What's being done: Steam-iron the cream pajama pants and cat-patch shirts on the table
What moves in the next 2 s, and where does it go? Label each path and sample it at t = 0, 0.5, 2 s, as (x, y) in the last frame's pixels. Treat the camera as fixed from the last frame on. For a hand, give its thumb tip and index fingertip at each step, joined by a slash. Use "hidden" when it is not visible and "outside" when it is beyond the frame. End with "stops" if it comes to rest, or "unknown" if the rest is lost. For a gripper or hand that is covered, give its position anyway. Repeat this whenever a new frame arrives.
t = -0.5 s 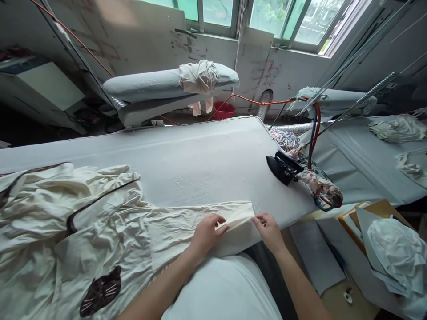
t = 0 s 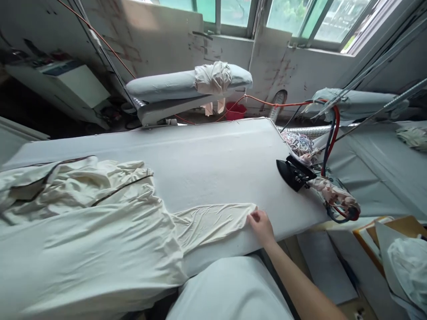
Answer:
cream button-up shirt with cat patch: (93, 258) (122, 244) (139, 255)
right hand: (251, 217)/(252, 219) (252, 215)/(254, 214) (268, 197)/(266, 198)

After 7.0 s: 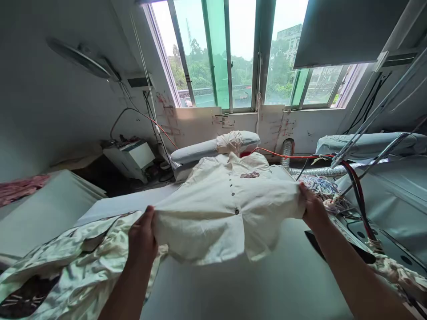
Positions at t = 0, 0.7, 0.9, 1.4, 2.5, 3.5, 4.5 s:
cream button-up shirt with cat patch: (230, 200) (235, 242) (235, 239) (237, 239) (239, 234) stops
black steam iron: (340, 246) (340, 246) (340, 246) (340, 246) (340, 246) (317, 243) outside
left hand: (155, 203)/(159, 210) outside (222, 312)/(221, 317) outside (306, 296)/(305, 287) (319, 297)/(316, 279) outside
right hand: (298, 182)/(292, 185) (311, 284)/(318, 287) outside outside (317, 281)/(317, 282) (301, 229)/(307, 234) outside

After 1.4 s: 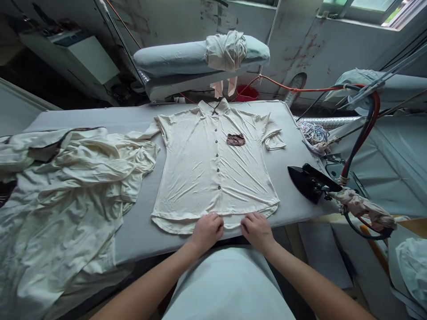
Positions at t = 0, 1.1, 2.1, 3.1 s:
black steam iron: (311, 183) (311, 183) (292, 176) (237, 223)
left hand: (219, 229)/(220, 230) (269, 209)/(269, 205) (278, 210)/(279, 200) (191, 226)/(190, 234)
right hand: (244, 225)/(243, 226) (279, 202)/(279, 202) (282, 165)/(285, 170) (223, 228)/(234, 227)

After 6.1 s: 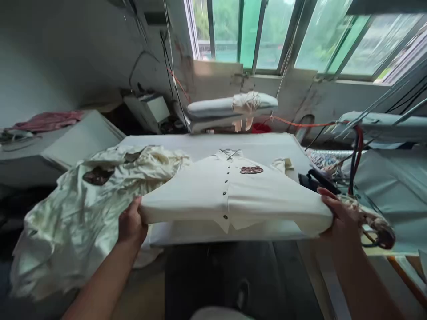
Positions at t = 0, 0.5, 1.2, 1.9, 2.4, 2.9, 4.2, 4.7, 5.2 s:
cream button-up shirt with cat patch: (228, 191) (225, 240) (211, 206) (226, 204) (221, 205) (219, 213) (220, 201) (230, 208) (227, 212)
black steam iron: (316, 183) (316, 183) (316, 183) (316, 183) (316, 183) (316, 183) (316, 183) (314, 184) (273, 191)
right hand: (324, 199)/(316, 193) (265, 246)/(261, 240) (218, 172)/(217, 170) (252, 188)/(255, 181) (230, 178)/(232, 181) (237, 189)/(236, 190) (219, 178)/(217, 182) (290, 173)/(294, 170) (263, 177)/(269, 182)

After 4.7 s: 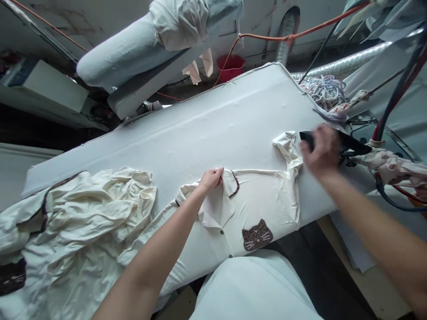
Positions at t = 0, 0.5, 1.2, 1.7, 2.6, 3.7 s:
cream button-up shirt with cat patch: (227, 227) (224, 228) (213, 231) (205, 234) (196, 242) (209, 234)
black steam iron: (328, 147) (276, 179) (235, 188) (207, 184) (199, 196) (240, 197)
left hand: (223, 167)/(219, 181) (223, 168)/(219, 170) (206, 171)/(206, 169) (174, 188)/(180, 181) (139, 231)/(138, 244) (197, 227)/(202, 226)
right hand: (297, 147)/(300, 138) (260, 176)/(270, 179) (212, 179)/(220, 182) (180, 204)/(191, 196) (170, 219)/(180, 210) (208, 202)/(221, 199)

